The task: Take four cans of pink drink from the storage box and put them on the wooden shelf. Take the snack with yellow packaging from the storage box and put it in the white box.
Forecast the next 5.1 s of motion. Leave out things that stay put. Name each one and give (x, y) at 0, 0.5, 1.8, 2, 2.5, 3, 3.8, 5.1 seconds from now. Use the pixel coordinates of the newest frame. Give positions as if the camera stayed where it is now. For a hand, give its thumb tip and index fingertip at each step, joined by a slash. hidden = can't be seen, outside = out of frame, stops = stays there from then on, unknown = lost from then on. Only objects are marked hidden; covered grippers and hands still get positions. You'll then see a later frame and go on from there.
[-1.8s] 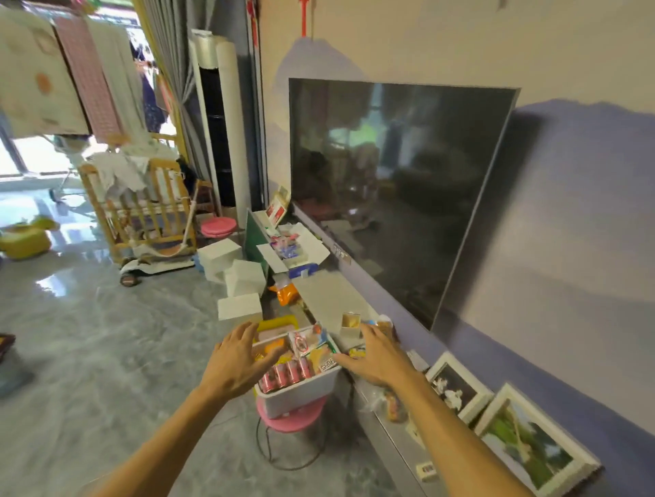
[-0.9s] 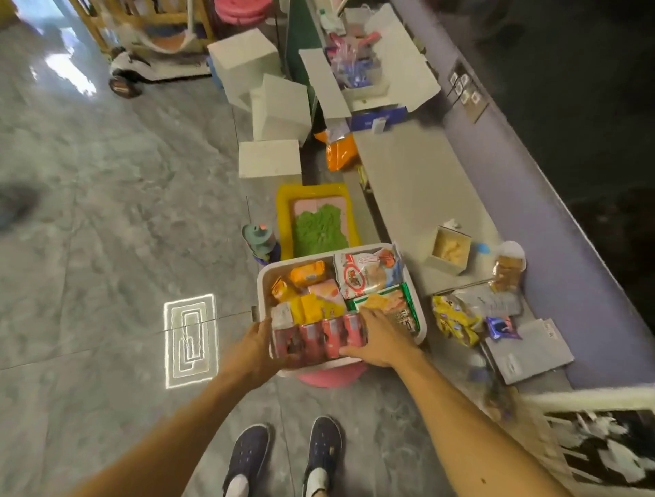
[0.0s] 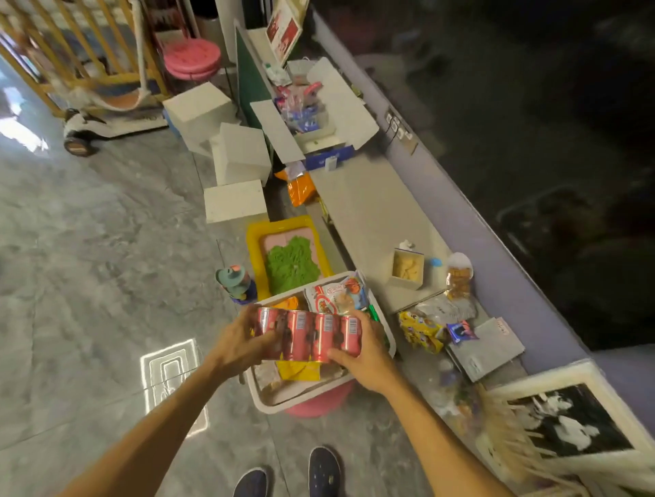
four-pack of pink cans: (309, 336) (400, 335) hidden hidden outside outside outside outside
left hand: (283, 329)/(274, 314) (347, 271)/(346, 252) unknown
right hand: (328, 354)/(347, 310) (437, 420)/(483, 325) unknown

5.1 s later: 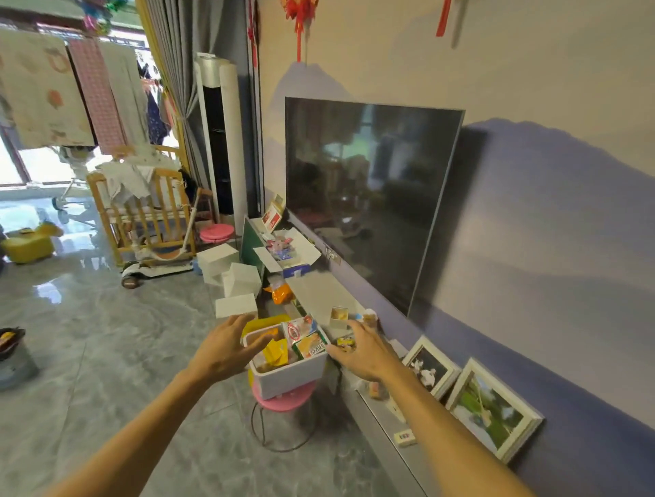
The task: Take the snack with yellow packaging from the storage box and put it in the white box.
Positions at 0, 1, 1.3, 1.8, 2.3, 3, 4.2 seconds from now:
yellow snack packet: (272, 353) (272, 353) (272, 353) (269, 342) (282, 276) (399, 333) outside
yellow snack packet: (283, 351) (283, 351) (283, 351) (280, 343) (307, 288) (435, 376) outside
left hand: (275, 334)/(257, 314) (273, 311)/(263, 304) (275, 349)/(263, 332) (273, 350)/(260, 334) (285, 284)/(279, 277) (383, 354)/(404, 339) outside
right hand: (327, 346)/(345, 323) (281, 316)/(293, 318) (281, 341)/(287, 341) (282, 340)/(283, 346) (314, 286)/(317, 290) (460, 376)/(457, 391) unknown

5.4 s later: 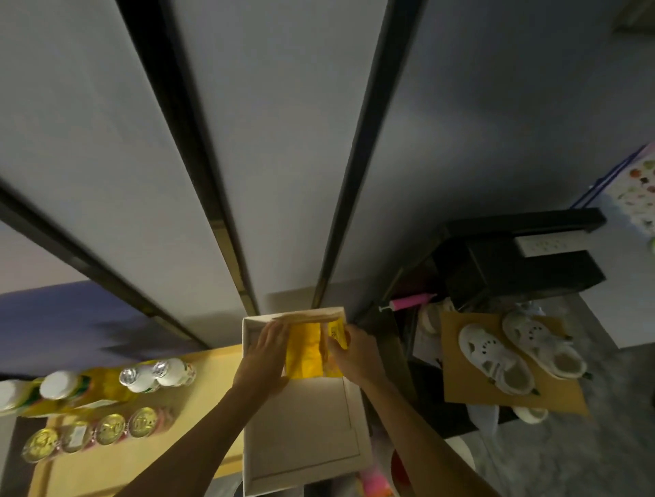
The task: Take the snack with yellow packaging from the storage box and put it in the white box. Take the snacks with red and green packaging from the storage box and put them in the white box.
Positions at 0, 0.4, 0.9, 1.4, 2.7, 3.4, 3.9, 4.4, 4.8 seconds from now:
left hand: (292, 378)/(286, 323) (268, 363)/(244, 303) outside unknown
right hand: (327, 335)/(333, 342) (304, 346)/(336, 302) (117, 447)/(202, 267) unknown

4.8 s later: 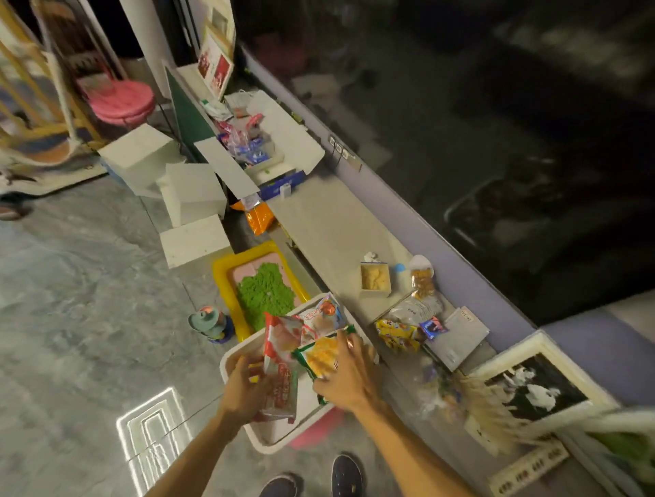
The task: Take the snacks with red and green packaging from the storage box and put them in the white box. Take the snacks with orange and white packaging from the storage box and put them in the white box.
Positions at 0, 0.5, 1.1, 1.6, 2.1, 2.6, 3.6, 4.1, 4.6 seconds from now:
red wafer packet: (280, 367) (438, 375) hidden hidden hidden outside outside stops
green cracker packet: (327, 354) (555, 430) hidden hidden hidden hidden hidden hidden hidden
left hand: (272, 373)/(264, 360) (411, 396)/(422, 339) unknown
right hand: (313, 380)/(339, 329) (505, 477)/(576, 405) unknown

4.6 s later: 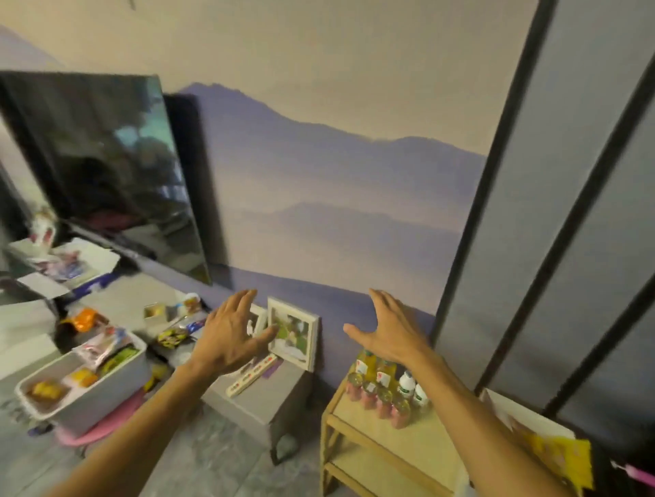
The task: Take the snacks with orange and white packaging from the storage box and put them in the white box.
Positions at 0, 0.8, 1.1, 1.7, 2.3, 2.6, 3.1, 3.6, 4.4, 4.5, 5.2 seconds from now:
small orange snack packet: (84, 378) (84, 378) (84, 378) (84, 378) (69, 384) (60, 361) (54, 274) (141, 255) (394, 393) (434, 396) (512, 389)
white and red snack bag: (102, 346) (102, 346) (102, 346) (102, 346) (98, 358) (88, 339) (87, 265) (172, 274) (453, 472) (487, 464) (548, 436)
left hand: (278, 321)/(256, 286) outside (0, 332)/outside (61, 343)/(46, 352) (85, 383)/(78, 382) (63, 369)/(54, 360) (58, 285)/(53, 269) (146, 273)/(160, 244) (396, 417)/(421, 377) (428, 421)/(453, 384) (514, 412)/(515, 394)
right hand: (346, 323)/(373, 286) (29, 327)/(62, 290) (45, 315)/(67, 294) (83, 341)/(86, 323) (111, 352)/(104, 347) (91, 347)/(92, 332) (79, 274)/(105, 260) (163, 276)/(197, 269) (427, 477)/outside (465, 471)/outside (540, 439)/(576, 451)

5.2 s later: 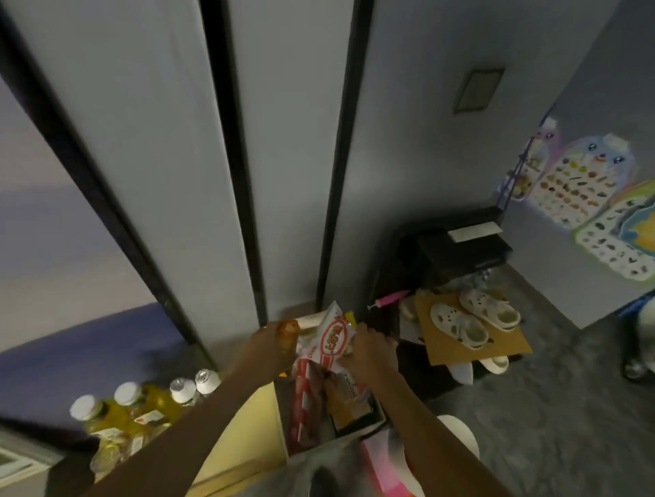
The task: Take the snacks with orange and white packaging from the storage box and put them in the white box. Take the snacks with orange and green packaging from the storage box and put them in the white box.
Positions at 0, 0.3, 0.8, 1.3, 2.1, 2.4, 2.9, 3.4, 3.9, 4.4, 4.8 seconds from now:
small orange snack packet: (288, 333) (292, 335) (283, 339) (267, 368) hidden hidden hidden hidden hidden hidden hidden
white and red snack bag: (333, 342) (324, 346) (319, 340) (338, 350) (338, 350) hidden hidden hidden hidden hidden hidden
left hand: (299, 354)/(293, 333) (309, 351)/(289, 332) (300, 337)/(282, 325) (256, 312)/(235, 270) unknown
right hand: (329, 353)/(354, 334) (325, 357)/(336, 335) (316, 348)/(325, 319) (296, 313)/(327, 268) outside unknown

